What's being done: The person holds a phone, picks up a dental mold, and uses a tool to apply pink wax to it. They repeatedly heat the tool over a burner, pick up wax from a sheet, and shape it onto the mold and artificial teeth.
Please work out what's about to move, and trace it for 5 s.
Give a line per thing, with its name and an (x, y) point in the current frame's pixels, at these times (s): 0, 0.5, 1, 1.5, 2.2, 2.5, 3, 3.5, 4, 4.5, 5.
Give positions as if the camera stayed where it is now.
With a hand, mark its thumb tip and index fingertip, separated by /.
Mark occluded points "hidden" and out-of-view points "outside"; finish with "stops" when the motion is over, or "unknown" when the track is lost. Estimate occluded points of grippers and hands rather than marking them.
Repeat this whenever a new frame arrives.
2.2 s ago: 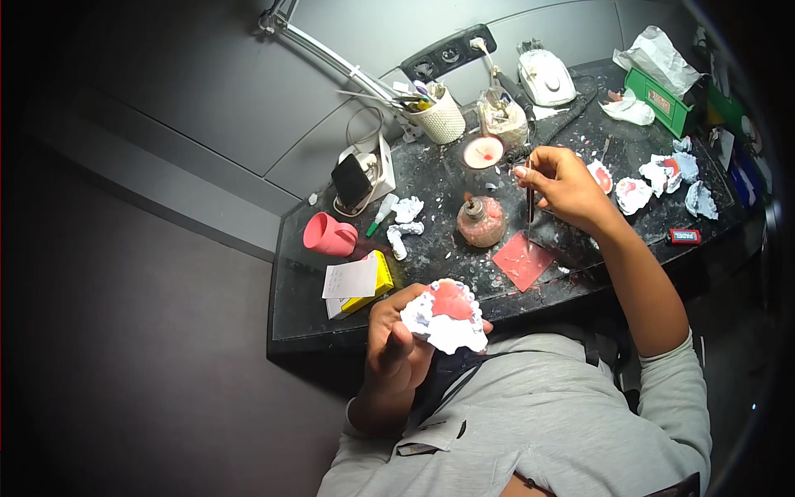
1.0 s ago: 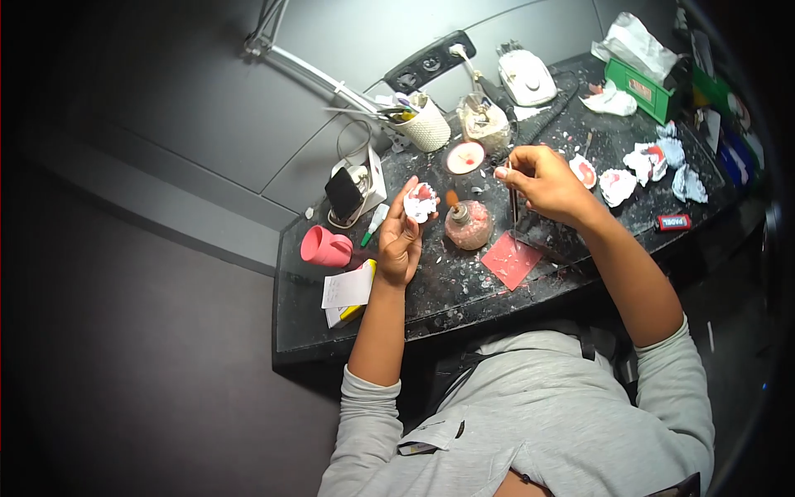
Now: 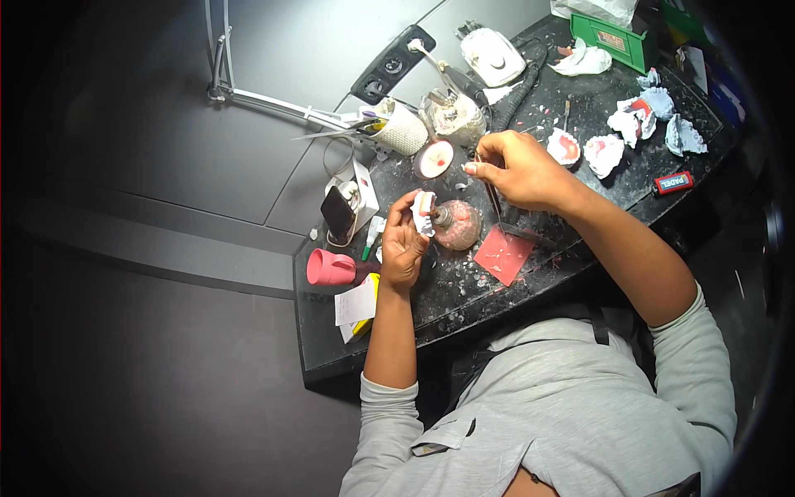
white dental mold with pink wax and teeth: (424, 212) (379, 223) (377, 223) (386, 228) (387, 230) (384, 229) (387, 220) (405, 206) (413, 208) (388, 236) (395, 238)
wooden-handled wax knife: (489, 189) (490, 190) (491, 188) (490, 188) (490, 188) (490, 190) (491, 190) (490, 191) (489, 189) (480, 173) (457, 163)
left hand: (428, 234)/(415, 186) (345, 223)/(373, 206) (355, 225)/(377, 205) (357, 228)/(378, 205) (356, 229)/(381, 205) (363, 231)/(375, 203) (375, 227)/(366, 197) (398, 221)/(394, 185) (408, 219)/(405, 190) (360, 235)/(376, 216) (368, 241)/(382, 221)
right hand: (468, 167)/(490, 167) (467, 165)/(491, 168) (468, 167)/(489, 172) (468, 168)/(491, 173) (468, 168)/(488, 172) (467, 169)/(488, 173) (469, 168)/(488, 170) (468, 168)/(487, 170) (468, 167)/(492, 171) (463, 165)/(480, 168) (454, 153)/(454, 152)

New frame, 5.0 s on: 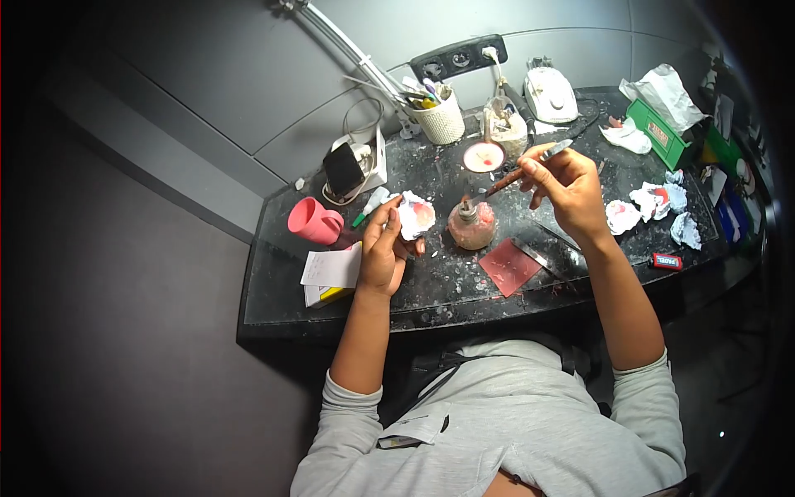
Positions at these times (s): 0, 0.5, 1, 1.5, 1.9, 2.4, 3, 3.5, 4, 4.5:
white dental mold with pink wax and teeth: (416, 215) (417, 223) (419, 223) (416, 223) (419, 220) (418, 196) (440, 185) (443, 187) (405, 196) (405, 203)
wooden-handled wax knife: (522, 170) (519, 169) (518, 167) (520, 166) (527, 161) (542, 152) (550, 149) (565, 147) (564, 147) (556, 150)
left hand: (390, 207)/(406, 193) (393, 220)/(405, 200) (398, 222)/(409, 197) (393, 227)/(413, 202) (413, 236)/(413, 199) (424, 216)/(413, 168) (446, 221)/(442, 163) (444, 222)/(445, 160) (400, 209)/(401, 184) (401, 224)/(401, 190)
right hand: (526, 160)/(522, 160) (528, 158)/(523, 158) (530, 158)/(524, 154) (530, 155)/(525, 152) (540, 149)/(536, 146) (564, 141)/(556, 150) (576, 144)/(571, 152) (592, 137)/(585, 146) (588, 138)/(581, 147) (578, 138)/(572, 146)

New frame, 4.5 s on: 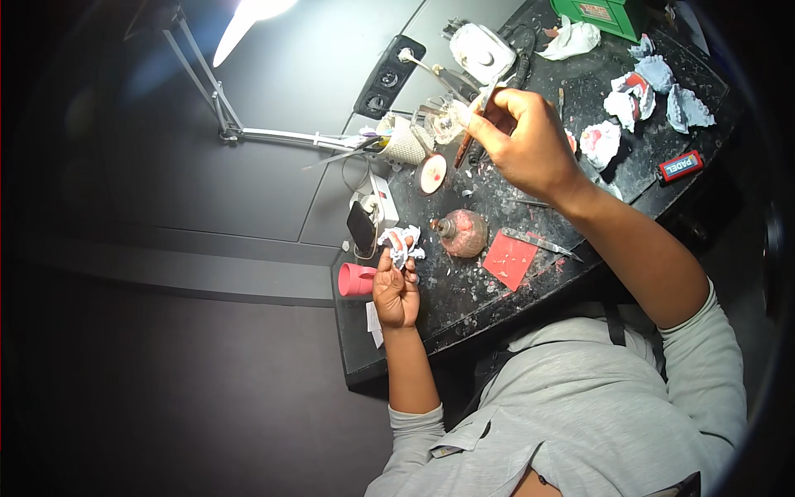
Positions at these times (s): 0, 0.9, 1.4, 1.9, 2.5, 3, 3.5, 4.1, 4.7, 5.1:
white dental mold with pink wax and teeth: (395, 246) (403, 262) (407, 271) (418, 305) (424, 315) (426, 327) (427, 329) stops
wooden-handled wax knife: (471, 133) (472, 145) (490, 183) (489, 201) stops
flat metal carving tool: (542, 244) (542, 244) (542, 244) (538, 239) (508, 258) (490, 352) (492, 362) (499, 357) (495, 344) (497, 357)
left hand: (395, 266)/(391, 234) (389, 274)/(395, 247) (388, 281)/(396, 260) (405, 321)/(414, 294) (425, 322)/(424, 304) (431, 336)/(430, 323) (432, 335)/(433, 325) (426, 340)/(438, 325) stops
right hand: (469, 113)/(476, 121) (467, 129)/(475, 135) (482, 150)/(508, 154) (567, 243)/(561, 235) (470, 286)/(462, 280) (435, 340)/(416, 334) (435, 342)/(418, 335) (442, 342)/(424, 335) (434, 339)/(423, 331) (440, 344)/(422, 337)

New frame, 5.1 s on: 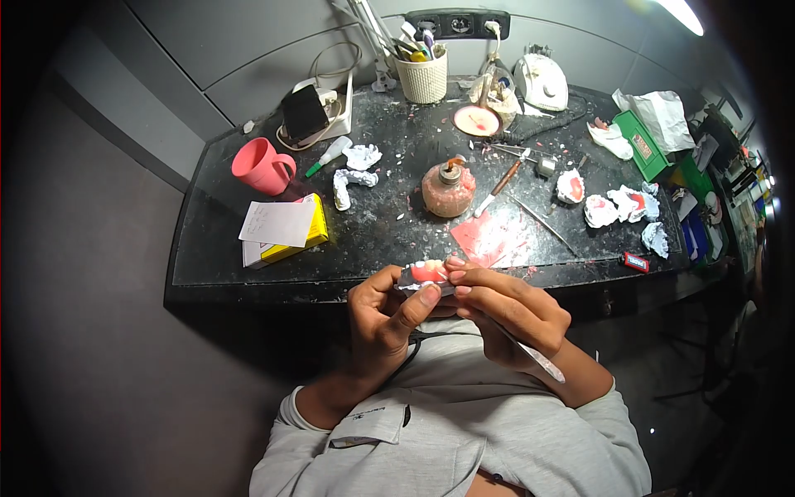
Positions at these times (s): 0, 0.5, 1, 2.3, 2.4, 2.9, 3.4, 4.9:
white dental mold with pink wax and teeth: (426, 276) (426, 277) (418, 294) (419, 300) (419, 300) (418, 300) (420, 294) (420, 282)
flat metal carving tool: (509, 333) (505, 335) (549, 279) (518, 279) (522, 288) (510, 327) (542, 295) (509, 326)
left hand: (427, 285)/(436, 271) (428, 288)/(437, 275) (400, 276)/(424, 263) (413, 278)/(431, 282) (411, 276)/(430, 284) (407, 273)/(430, 285) (409, 268)/(433, 277) (438, 296)/(409, 273)
right hand: (466, 299)/(462, 282) (470, 291)/(463, 279) (506, 264)/(495, 258) (481, 283)/(468, 284) (485, 286)/(475, 288) (452, 312)/(456, 298) (503, 282)/(495, 273) (463, 295)/(461, 280)

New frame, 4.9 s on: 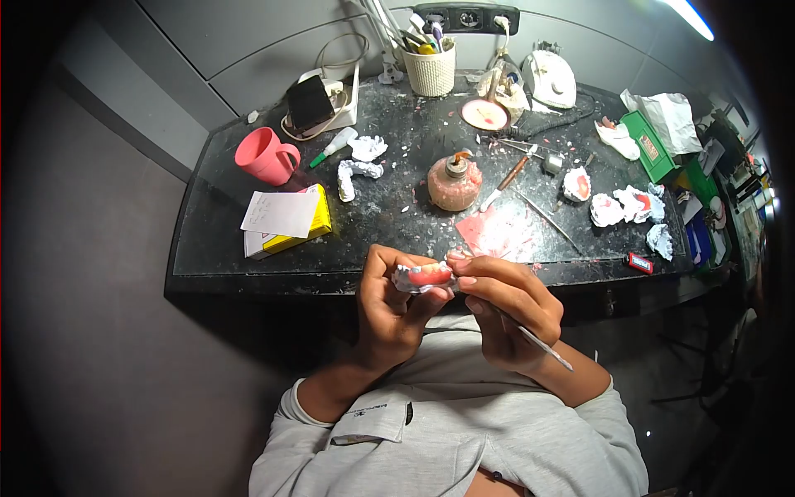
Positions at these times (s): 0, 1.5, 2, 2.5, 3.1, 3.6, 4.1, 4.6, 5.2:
white dental mold with pink wax and teeth: (425, 276) (434, 284) (427, 283) (425, 285) (427, 284) (431, 290) (429, 294) (430, 295) (434, 284)
flat metal carving tool: (514, 323) (517, 336) (511, 337) (502, 343) (505, 342) (512, 344) (501, 351) (506, 349) (543, 323)
left hand: (443, 291)/(414, 267) (441, 298)/(421, 278) (456, 295)/(418, 274) (451, 305)/(414, 275) (449, 305)/(414, 281) (460, 305)/(418, 288) (461, 308)/(414, 294) (458, 310)/(417, 293) (442, 302)/(422, 277)
right hand: (469, 290)/(467, 274) (477, 303)/(465, 286) (470, 298)/(464, 286) (457, 306)/(455, 286) (465, 301)/(458, 285) (462, 306)/(466, 288) (457, 308)/(459, 292) (462, 309)/(464, 292) (486, 290)/(489, 273)

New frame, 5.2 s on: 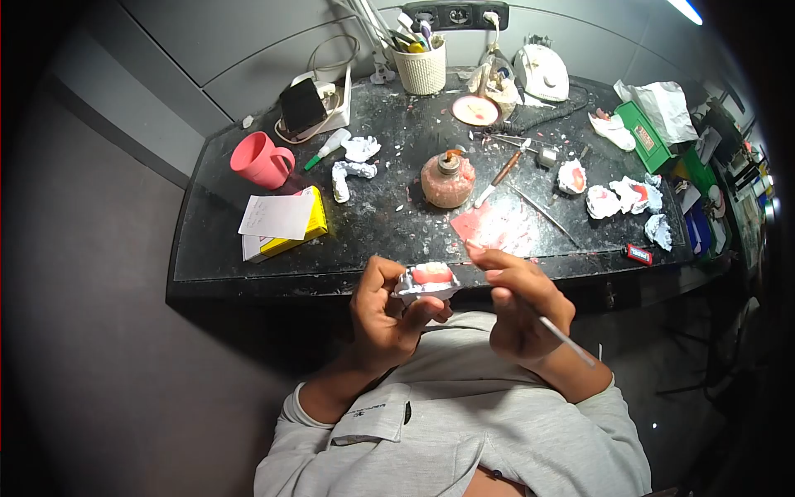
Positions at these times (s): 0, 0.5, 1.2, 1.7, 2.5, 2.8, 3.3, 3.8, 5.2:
white dental mold with pink wax and teeth: (427, 281) (448, 274) (443, 277) (445, 277) (447, 273) (447, 273) (444, 287) (443, 286) (435, 280)
flat metal carving tool: (538, 317) (523, 306) (522, 301) (525, 296) (517, 308) (521, 309) (529, 300) (532, 303) (564, 245)
left hand: (435, 298)/(415, 275) (444, 292)/(431, 258) (451, 304)/(447, 239) (453, 299)/(447, 238) (458, 298)/(443, 236) (453, 297)/(444, 237) (440, 297)/(453, 246) (442, 295)/(451, 247) (454, 299)/(457, 255)
right hand: (479, 285)/(481, 268) (472, 278)/(472, 265) (469, 285)/(466, 277) (471, 285)/(469, 278) (469, 287)/(466, 280) (469, 293)/(465, 286) (474, 292)/(471, 285) (475, 293)/(472, 285) (551, 250)/(539, 242)

